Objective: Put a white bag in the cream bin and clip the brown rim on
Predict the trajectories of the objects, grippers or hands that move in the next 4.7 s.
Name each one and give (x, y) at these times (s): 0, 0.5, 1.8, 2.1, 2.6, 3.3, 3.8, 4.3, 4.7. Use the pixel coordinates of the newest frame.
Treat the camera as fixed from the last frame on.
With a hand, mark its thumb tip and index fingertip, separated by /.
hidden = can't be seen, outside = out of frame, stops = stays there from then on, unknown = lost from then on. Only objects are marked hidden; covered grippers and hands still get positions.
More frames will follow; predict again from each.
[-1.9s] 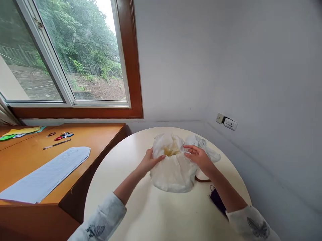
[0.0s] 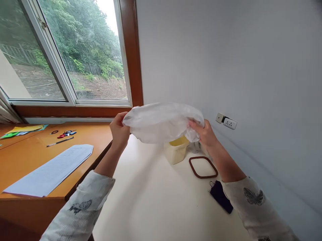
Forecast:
white plastic bag: (162, 124) (140, 160) (149, 176) (149, 175) (149, 177) (149, 179) (149, 178) (145, 174) (153, 172)
left hand: (134, 121)/(132, 115) (124, 172)/(123, 165) (139, 160)/(140, 155) (139, 160)/(138, 154) unknown
right hand: (189, 123)/(186, 125) (157, 173)/(157, 173) (187, 170)/(185, 170) (189, 162)/(189, 156) (141, 191)/(127, 184) (172, 198)/(168, 206) (185, 177)/(186, 165) (184, 172)/(184, 167) (193, 161)/(190, 163)

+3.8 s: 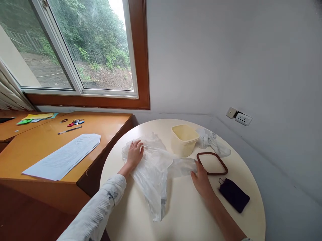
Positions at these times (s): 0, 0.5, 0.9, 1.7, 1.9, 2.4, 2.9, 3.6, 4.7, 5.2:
white plastic bag: (156, 171) (153, 167) (161, 165) (166, 169) (168, 170) (168, 171) (164, 174) (164, 165) stops
left hand: (144, 147)/(145, 145) (156, 216)/(153, 205) (153, 211)/(155, 206) (133, 169)/(129, 171) (139, 178)/(139, 179) (147, 204)/(144, 202) (152, 227)/(150, 222) (123, 171)/(122, 167) (175, 198)/(174, 176) (178, 195)/(180, 178)
right hand: (193, 171)/(194, 160) (193, 167)/(192, 162) (203, 157)/(200, 158) (207, 161)/(202, 161) (208, 168)/(202, 161) (202, 177)/(197, 167) (200, 175)/(196, 169) (215, 174)/(209, 160) (177, 204)/(175, 174) (177, 195)/(174, 175)

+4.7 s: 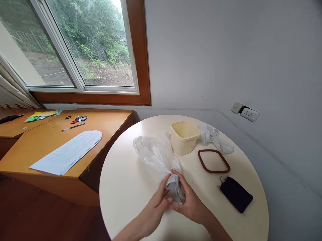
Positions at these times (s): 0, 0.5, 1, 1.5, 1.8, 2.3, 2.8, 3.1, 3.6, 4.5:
white plastic bag: (161, 163) (159, 164) (159, 165) (161, 170) (160, 172) (159, 165) (158, 167) (152, 160) (152, 168) (148, 162)
left hand: (171, 197)/(171, 174) (173, 194)/(177, 176) (163, 180)/(167, 174) (145, 152)/(148, 148) (153, 148)/(153, 144) (149, 147)/(149, 143) (155, 182)/(169, 153) (153, 171)/(169, 165) (141, 147)/(146, 149) (146, 149)/(141, 141)
right hand: (173, 202)/(172, 172) (174, 193)/(172, 173) (179, 191)/(173, 174) (180, 193)/(173, 174) (181, 198)/(169, 181) (185, 201)/(170, 199) (184, 198)/(171, 198) (180, 204)/(166, 203) (175, 209)/(158, 207) (168, 202)/(153, 198)

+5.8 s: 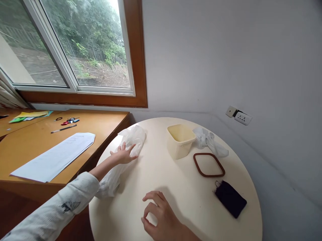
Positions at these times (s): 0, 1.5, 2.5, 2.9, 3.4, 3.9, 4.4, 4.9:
white plastic bag: (120, 164) (117, 158) stops
white plastic bag: (208, 141) (208, 141) (208, 141) (208, 141) (202, 136) (210, 129) (204, 160) (183, 168)
cream plastic bin: (181, 141) (183, 141) (176, 146) (175, 146) (167, 128) stops
left hand: (138, 155)/(135, 144) (180, 149)/(177, 143) (170, 150)/(164, 148) (169, 154)/(164, 144) (159, 152)/(156, 141) (160, 148)/(158, 139) (177, 155)/(183, 142) (178, 149)/(181, 150)
right hand: (148, 218)/(145, 218) (179, 187)/(182, 192) (178, 189)/(181, 194) (185, 180)/(188, 185) (207, 141)/(212, 131) (219, 121)/(216, 118) (217, 131)/(212, 128) (188, 141)/(181, 130)

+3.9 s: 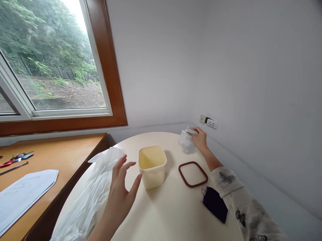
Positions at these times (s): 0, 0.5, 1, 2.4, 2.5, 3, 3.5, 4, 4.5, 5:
white plastic bag: (188, 140) (182, 176) (163, 191) (145, 186) (145, 185) (145, 187) (147, 185) (152, 183) (144, 189) (142, 190)
left hand: (139, 174)/(137, 164) (155, 179)/(159, 164) (157, 172)/(160, 172) (149, 160)/(151, 161) (148, 160)/(151, 162) (145, 159)/(145, 162) (151, 161)/(151, 165) (151, 160)/(150, 167) (144, 161)/(148, 158) (142, 163)/(142, 166)
right hand: (193, 132)/(190, 130) (188, 146)/(183, 144) (166, 161)/(158, 151) (156, 158)/(152, 156) (153, 159)/(150, 160) (155, 159)/(151, 159) (156, 162)/(157, 168) (156, 171)/(156, 165) (162, 163)/(157, 163) (168, 155)/(163, 145)

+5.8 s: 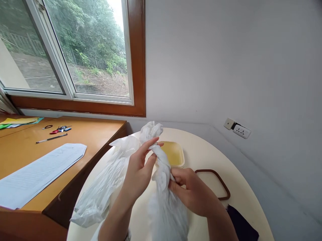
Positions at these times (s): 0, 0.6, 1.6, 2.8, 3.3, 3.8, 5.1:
white plastic bag: (165, 191) (169, 192) (167, 192) (171, 185) (167, 172) (169, 178) (151, 195)
left hand: (157, 151)/(159, 139) (170, 169)/(171, 143) (168, 165)/(170, 168) (153, 146)/(163, 147) (131, 136)/(139, 130) (128, 137)/(143, 132) (147, 155)/(148, 139)
right hand: (168, 182)/(179, 189) (179, 168)/(178, 172) unknown

